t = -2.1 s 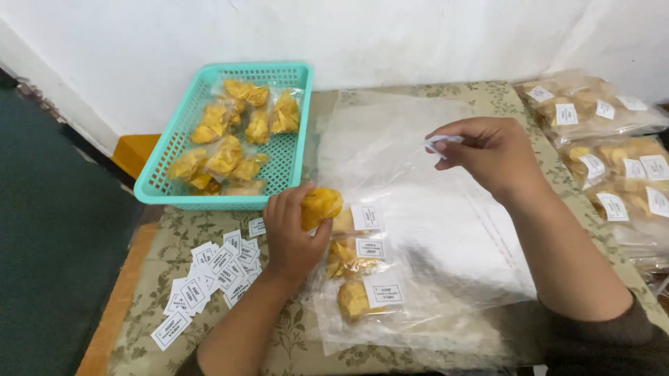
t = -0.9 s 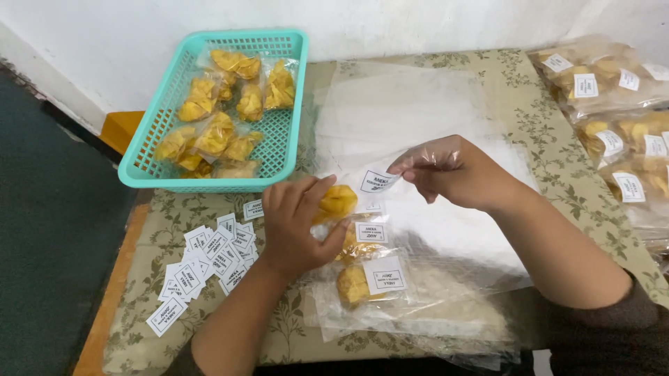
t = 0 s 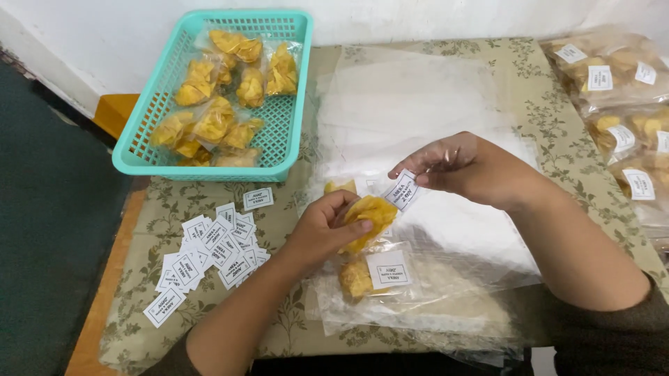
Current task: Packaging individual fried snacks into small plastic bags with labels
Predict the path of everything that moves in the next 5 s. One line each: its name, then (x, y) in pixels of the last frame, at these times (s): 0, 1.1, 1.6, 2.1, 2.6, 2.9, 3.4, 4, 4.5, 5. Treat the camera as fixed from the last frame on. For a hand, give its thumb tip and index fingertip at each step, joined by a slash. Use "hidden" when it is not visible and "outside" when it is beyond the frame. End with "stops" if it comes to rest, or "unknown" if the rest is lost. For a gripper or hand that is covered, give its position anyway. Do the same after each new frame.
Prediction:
small clear bag of yellow chips: (368, 218) (358, 204) (354, 200) (355, 210) (357, 229) (360, 223) (356, 208) (356, 215) (371, 220) (388, 221)
white printed paper label: (401, 189) (388, 188) (377, 190) (374, 191) (372, 213) (366, 213) (358, 211) (357, 216) (381, 217) (396, 213)
left hand: (373, 224)/(367, 208) (356, 207)/(351, 188) (357, 208)/(350, 187) (354, 206)/(354, 191) (358, 208)/(366, 204) (350, 203)/(363, 200) (346, 202)/(353, 177) (337, 194)/(342, 190) (364, 222)/(349, 184) (374, 227)/(376, 198)
right hand: (412, 185)/(395, 177) (390, 181)/(385, 172) (394, 183)/(383, 174) (398, 184)/(390, 177) (384, 193)/(370, 192) (445, 130)/(449, 125) (372, 193)/(374, 189) (406, 154)/(418, 116) (382, 202)/(359, 184) (401, 207)/(381, 183)

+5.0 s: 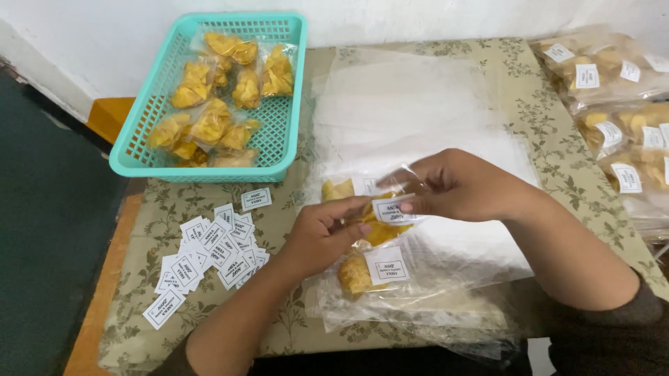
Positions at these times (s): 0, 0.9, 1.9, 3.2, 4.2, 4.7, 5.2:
small clear bag of yellow chips: (385, 218) (547, 118) (551, 170) (593, 120) (478, 168) (465, 229) (435, 189)
white printed paper label: (393, 210) (555, 125) (546, 172) (575, 212) (498, 215) (469, 216) (444, 181)
large clear plastic bag: (421, 236) (440, 243) (462, 238) (480, 239) (495, 250) (457, 246) (443, 235)
left hand: (372, 225)/(373, 197) (460, 183)/(460, 183) (494, 115)/(492, 113) (495, 114)/(499, 117) (537, 169)/(552, 127) (444, 265)/(414, 181) (441, 283)/(431, 206)
right hand: (398, 204)/(378, 181) (559, 129)/(550, 142) (537, 175)/(520, 167) (546, 154)/(516, 147) (490, 182)/(474, 179) (469, 205)/(451, 196) (452, 194)/(446, 174)

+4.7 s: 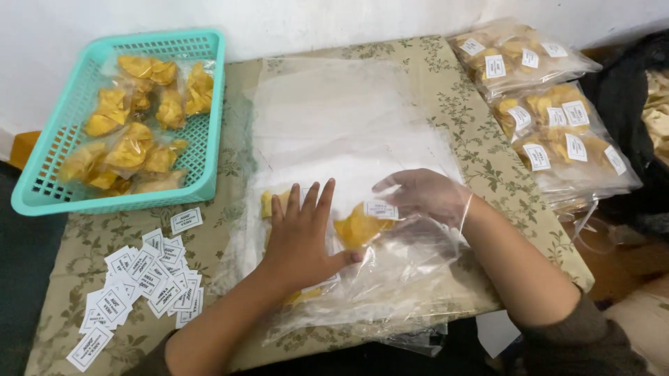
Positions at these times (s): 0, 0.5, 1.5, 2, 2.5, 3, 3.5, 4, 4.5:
small clear bag of yellow chips: (362, 225) (342, 190) (345, 200) stops
white printed paper label: (380, 210) (360, 179) (365, 189) stops
small clear bag of yellow chips: (82, 161) (82, 161) (82, 161) (87, 153) (94, 148) (228, 162) (324, 206) (297, 190) (303, 187)
left hand: (365, 260)/(331, 182) (364, 277)/(352, 204) (351, 265)/(347, 212) (103, 159)/(71, 144) (77, 170)/(91, 172) (176, 160)/(184, 140) (334, 224)/(314, 219) (280, 194)/(269, 181) (281, 195)/(272, 169)
right hand: (388, 198)/(374, 192) (374, 189)/(370, 171) (534, 101)/(532, 102) (436, 135)/(436, 124) (439, 133)/(431, 130) (443, 135)/(435, 134) (324, 244)/(337, 199) (402, 143)/(397, 140) (411, 135)/(402, 130)

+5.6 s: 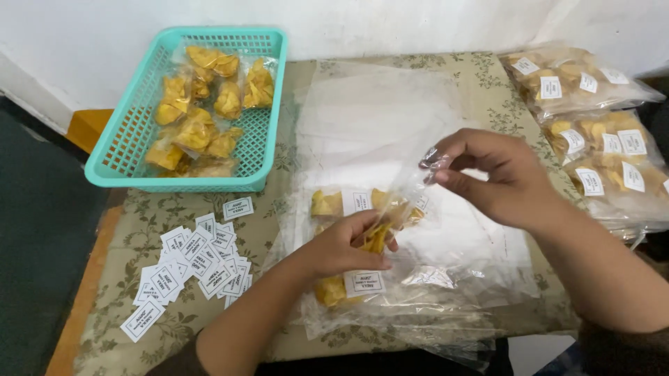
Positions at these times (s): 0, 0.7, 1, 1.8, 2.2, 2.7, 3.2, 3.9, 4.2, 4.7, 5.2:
small clear bag of yellow chips: (383, 230) (364, 275) (363, 262) (339, 200) (343, 203) (347, 199) (350, 201) (345, 191) (348, 194) (344, 192) (341, 195)
white printed paper label: (237, 208) (237, 208) (233, 210) (461, 100) (435, 156) (397, 187) (407, 173) (401, 170) (396, 171) (392, 177) (387, 185)
left hand: (386, 269)/(395, 227) (384, 305)/(376, 245) (383, 287)/(373, 237) (361, 206)/(337, 181) (360, 210)/(338, 184) (357, 225)/(344, 180) (363, 214)/(331, 172) (355, 202)/(339, 184) (351, 198)/(343, 183) (353, 197)/(343, 183) (355, 202)/(337, 190)
right hand: (434, 174)/(436, 172) (263, 207)/(256, 208) (245, 217)/(249, 207) (450, 122)/(461, 114) (463, 144)/(453, 151) (419, 187)/(408, 189) (423, 185)/(420, 179) (416, 174)/(405, 154) (411, 164)/(402, 158) (399, 179)/(398, 167) (398, 182)/(391, 170)

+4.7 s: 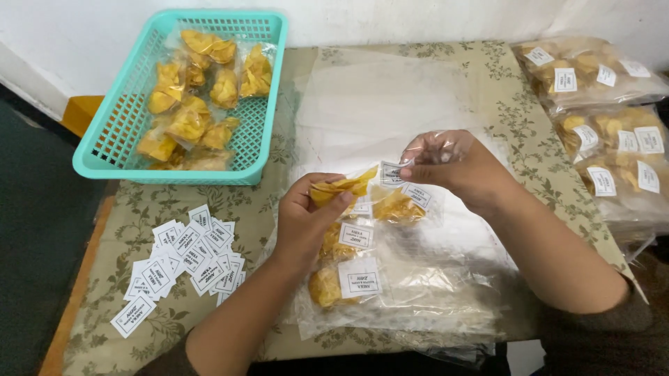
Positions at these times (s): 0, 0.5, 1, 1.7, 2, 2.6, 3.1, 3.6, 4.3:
white printed paper label: (393, 173) (388, 182) (383, 191) (371, 192) (369, 186) (363, 189) (359, 187) (355, 189) (361, 193)
right hand: (400, 176)/(401, 163) (400, 179)/(392, 166) (391, 187)/(391, 176) (379, 188)/(377, 177) (377, 197)/(374, 170) (375, 182)/(378, 173) (376, 183)/(376, 176) (405, 161)/(404, 151) (411, 143)/(407, 145)

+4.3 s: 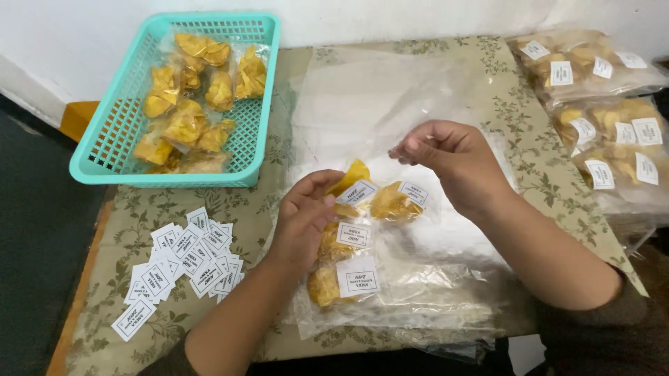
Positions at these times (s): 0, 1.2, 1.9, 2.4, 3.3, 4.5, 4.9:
small clear bag of yellow chips: (350, 188) (360, 214) (367, 213) (369, 208) (502, 125) (533, 116) (557, 110)
white printed paper label: (356, 193) (371, 224) (372, 201) (376, 199) (520, 127) (550, 118) (575, 113)
left hand: (334, 196)/(335, 173) (368, 231)/(344, 172) (364, 212)/(360, 184) (365, 211)/(359, 192) (476, 207)/(482, 195) (467, 194)/(479, 193) (485, 178)/(488, 177)
right hand: (405, 142)/(402, 144) (392, 187)/(386, 187) (383, 183)/(377, 174) (395, 184)/(376, 169) (542, 134)/(529, 145) (579, 127)/(558, 133) (599, 124)/(581, 131)

